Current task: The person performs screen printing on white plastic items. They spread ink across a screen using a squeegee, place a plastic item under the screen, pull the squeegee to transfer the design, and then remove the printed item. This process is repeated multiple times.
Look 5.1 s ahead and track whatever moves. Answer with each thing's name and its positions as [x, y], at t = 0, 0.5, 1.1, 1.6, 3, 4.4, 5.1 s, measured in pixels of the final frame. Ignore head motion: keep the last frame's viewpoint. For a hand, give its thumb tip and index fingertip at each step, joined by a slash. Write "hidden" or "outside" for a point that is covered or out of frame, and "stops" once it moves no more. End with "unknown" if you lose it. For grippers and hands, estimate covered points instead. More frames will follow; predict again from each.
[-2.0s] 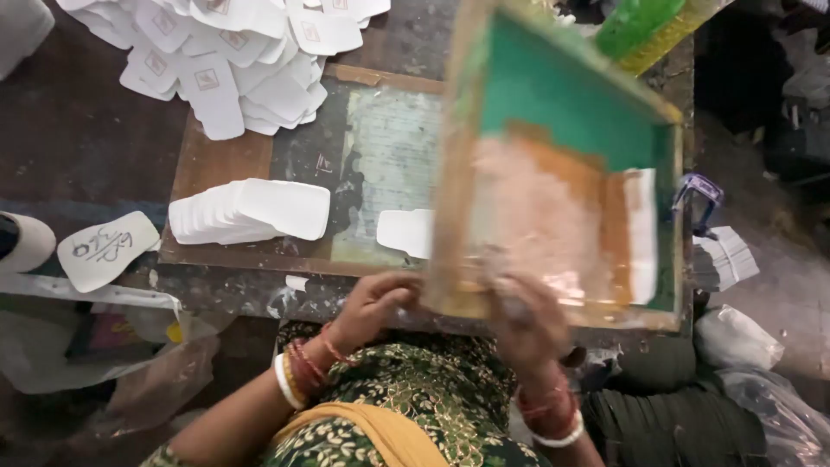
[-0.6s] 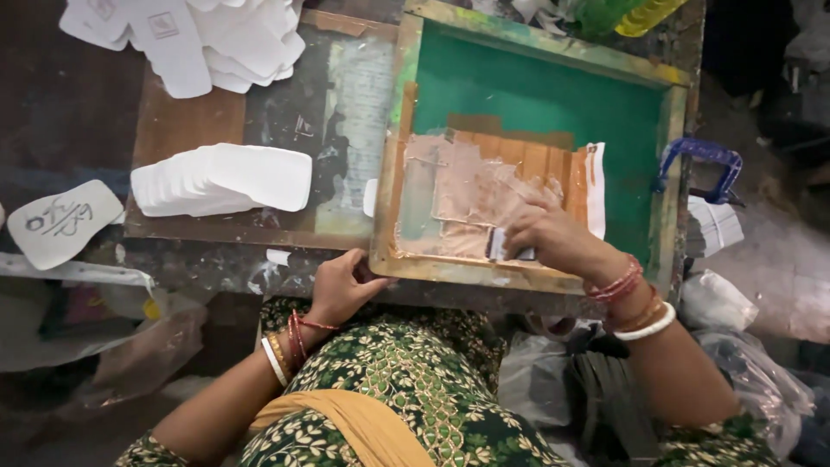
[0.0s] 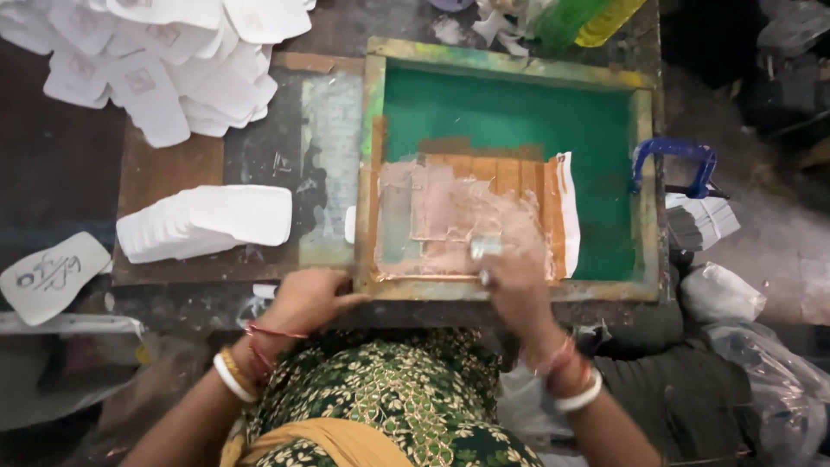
wooden printing screen with green mesh: [508, 175] [524, 198] [524, 198] [524, 198] [524, 198] [519, 187] [510, 177]
small squeegee: [485, 249] [530, 253] [538, 256] [549, 253] [551, 252] [497, 198] [534, 249]
green plastic bottle with blue cap: [565, 21] [565, 21] [576, 44] [490, 65] [515, 69] [580, 24] [580, 24]
left hand: [366, 298]/[341, 290] [552, 114]/[550, 76] [610, 56]/outside [503, 145]/[548, 168] [537, 93]/[588, 34] [389, 308]/[357, 298] [391, 312]/[375, 295]
right hand: [492, 274]/[482, 265] [529, 268]/[533, 254] [534, 266]/[544, 256] [547, 263]/[555, 254] [550, 258]/[556, 255] [507, 208]/[505, 198] [528, 248]/[540, 249]

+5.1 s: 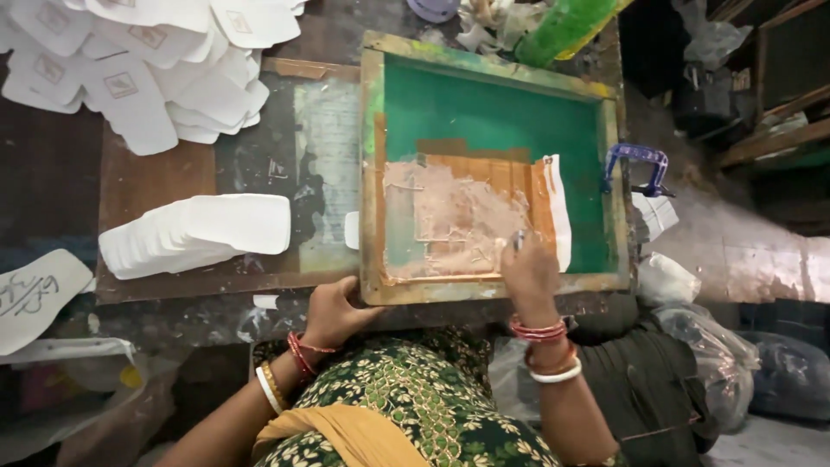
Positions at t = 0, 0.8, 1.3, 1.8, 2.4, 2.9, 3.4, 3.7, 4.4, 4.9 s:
small squeegee: [515, 243] [475, 219] [452, 259] [485, 218] [467, 197] [529, 256] [478, 218] [478, 256] [420, 239] [491, 239]
left hand: [385, 309]/[367, 292] [379, 311]/[351, 304] stops
right hand: [510, 242]/[520, 243] [489, 230]/[479, 217] [478, 275]/[458, 276] [499, 230]/[486, 221] [485, 205]/[475, 198] [531, 265]/[533, 255] [482, 229]/[483, 224] [492, 266]/[480, 253] [436, 258]/[427, 249] [508, 233]/[495, 247]

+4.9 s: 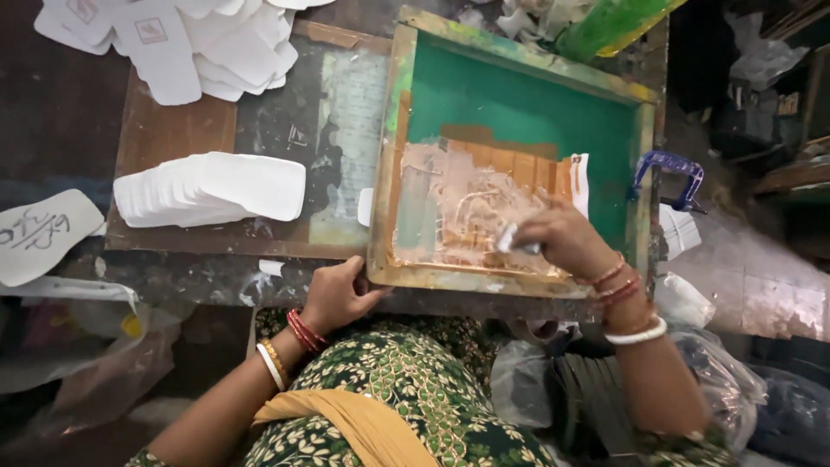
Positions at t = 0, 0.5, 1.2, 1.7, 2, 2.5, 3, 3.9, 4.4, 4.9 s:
wooden printing screen with green mesh: [516, 161] [515, 158] [515, 161] [524, 180] [522, 179] [521, 180] [522, 177] [517, 167] [515, 164] [510, 163]
small squeegee: [511, 239] [530, 237] [477, 242] [458, 223] [498, 254] [495, 210] [487, 228] [452, 236] [475, 208] [542, 255]
right hand: [530, 235]/[514, 248] [547, 235]/[528, 236] [488, 253]/[479, 241] [478, 230]/[476, 231] [513, 266]/[503, 266] [506, 214]/[495, 210] [499, 223]/[512, 214] [472, 237]/[460, 240] [489, 213]/[477, 216] [541, 261]/[551, 241]

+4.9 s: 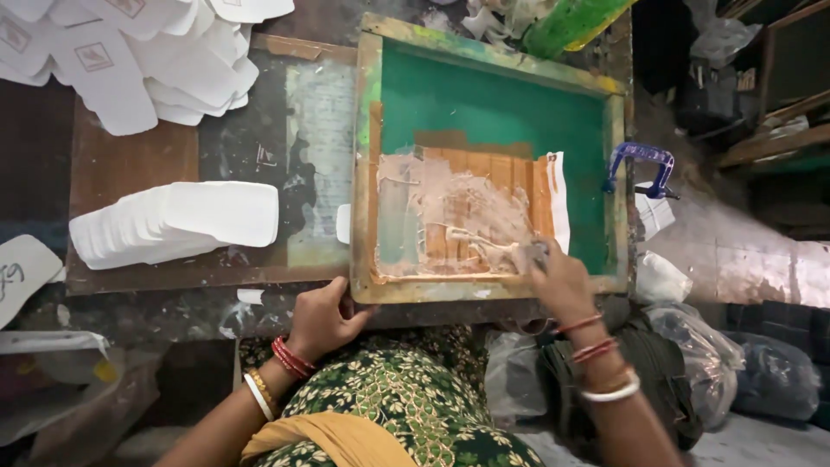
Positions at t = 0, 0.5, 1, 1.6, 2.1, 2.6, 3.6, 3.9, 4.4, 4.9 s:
wooden printing screen with green mesh: [490, 166] [495, 168] [495, 168] [492, 169] [488, 163] [488, 175] [543, 134] [589, 137] [612, 147] [600, 158]
small squeegee: [529, 254] [454, 243] [443, 220] [438, 208] [518, 249] [396, 186] [564, 283] [639, 276] [671, 294] [660, 285]
flat white plastic piece: [342, 223] [342, 223] [342, 223] [342, 223] [342, 223] [342, 223] [342, 223] [379, 223] hidden hidden
flat white plastic piece: [226, 213] [226, 213] [226, 213] [226, 213] [226, 213] [226, 213] [226, 213] [226, 213] [227, 213] [340, 203]
left hand: [375, 308]/[345, 304] [370, 307]/[343, 300] [371, 305]/[340, 300] [369, 303]/[339, 299] [368, 308]/[339, 303] [369, 299]/[336, 293] [375, 246]/[381, 217] [357, 208]/[350, 196] [262, 249]/[257, 223] [373, 237]/[378, 222]
right hand: [529, 261]/[537, 240] [471, 250]/[455, 243] [453, 220]/[443, 218] [463, 216]/[449, 214] [513, 252]/[527, 238] [400, 194]/[396, 184] [555, 275]/[560, 267] [643, 296]/[659, 293] [660, 303]/[676, 294] [673, 308]/[687, 310]

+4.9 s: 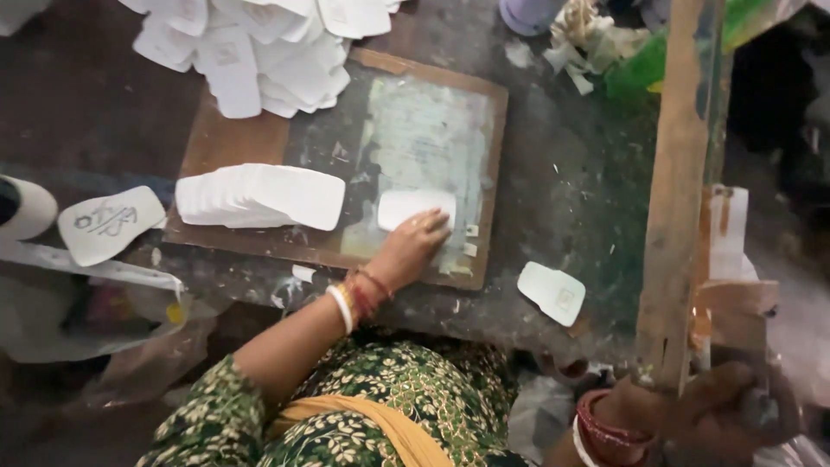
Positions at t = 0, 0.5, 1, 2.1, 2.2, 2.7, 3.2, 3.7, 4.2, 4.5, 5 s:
wooden printing screen with green mesh: [687, 201] [690, 215] [570, 196] [599, 175] [605, 172] [664, 178] [678, 202] [657, 186] [566, 208] [567, 202] [594, 175]
small squeegee: [739, 340] [741, 341] [471, 264] [556, 294] [567, 297] [695, 328] [718, 334] [682, 309] [464, 203] [454, 264] [551, 298]
flat white plastic piece: [416, 210] [433, 224] [411, 221] [433, 233] [439, 230] hidden hidden hidden hidden hidden hidden
flat white plastic piece: [302, 196] [302, 196] [302, 196] [302, 196] [302, 196] [320, 191] [442, 207] [417, 227] [417, 227] [417, 227] [431, 240]
left hand: [439, 248]/[446, 235] [452, 265]/[464, 250] [431, 292]/[422, 286] [421, 220]/[412, 200] [425, 211]/[420, 206] [347, 230]/[348, 216] [452, 244]/[468, 228] [451, 281]/[467, 268] [420, 305]/[393, 295] [418, 303]/[394, 293] [422, 230]/[411, 201]
right hand: [752, 365]/[769, 373] [747, 383]/[768, 380] [476, 291]/[471, 269] [561, 314]/[574, 302] [574, 319]/[589, 307] [683, 379]/[716, 364] [729, 379]/[747, 371] [683, 352]/[701, 344] [467, 221]/[464, 209] [456, 292]/[444, 273] [563, 315]/[573, 305]

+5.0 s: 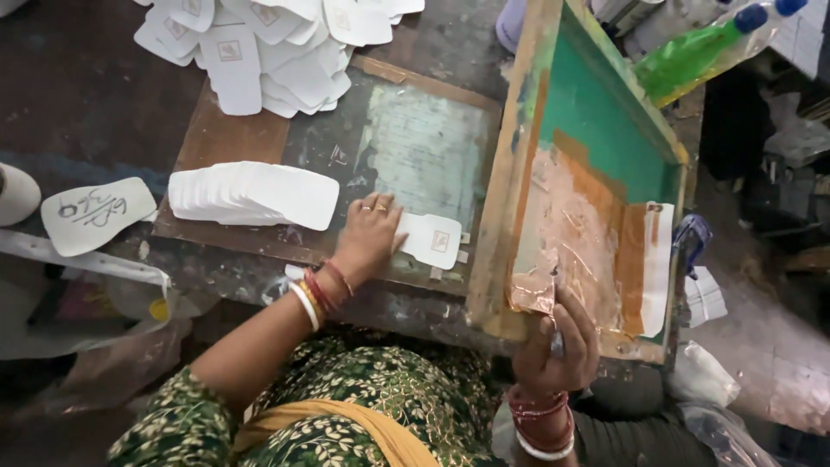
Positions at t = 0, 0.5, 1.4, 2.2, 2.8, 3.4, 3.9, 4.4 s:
wooden printing screen with green mesh: [581, 182] [622, 171] [650, 193] [639, 201] [547, 215] [573, 193] [624, 181] [643, 188]
small squeegee: [538, 298] [634, 320] [677, 322] [663, 321] [454, 209] [526, 303] [618, 325] [662, 327]
fanned stack of white plastic pieces: [252, 195] [252, 197] [297, 192] stops
flat white plastic piece: [296, 195] [291, 196] [386, 212] [427, 232] [407, 239] [407, 239] [351, 37] [260, 28]
left hand: [411, 231]/[402, 202] [240, 140]/[207, 125] [393, 239]/[395, 230] [435, 275]/[452, 262] [407, 307]/[380, 295] [439, 303]/[449, 278] [363, 128]/[351, 120] [380, 232]/[379, 221]
right hand: [549, 315]/[558, 305] [640, 356]/[660, 347] [683, 361]/[696, 359] [669, 356]/[687, 349] [455, 221]/[451, 209] [522, 315]/[538, 309] [637, 348]/[649, 343] [665, 368]/[681, 362]

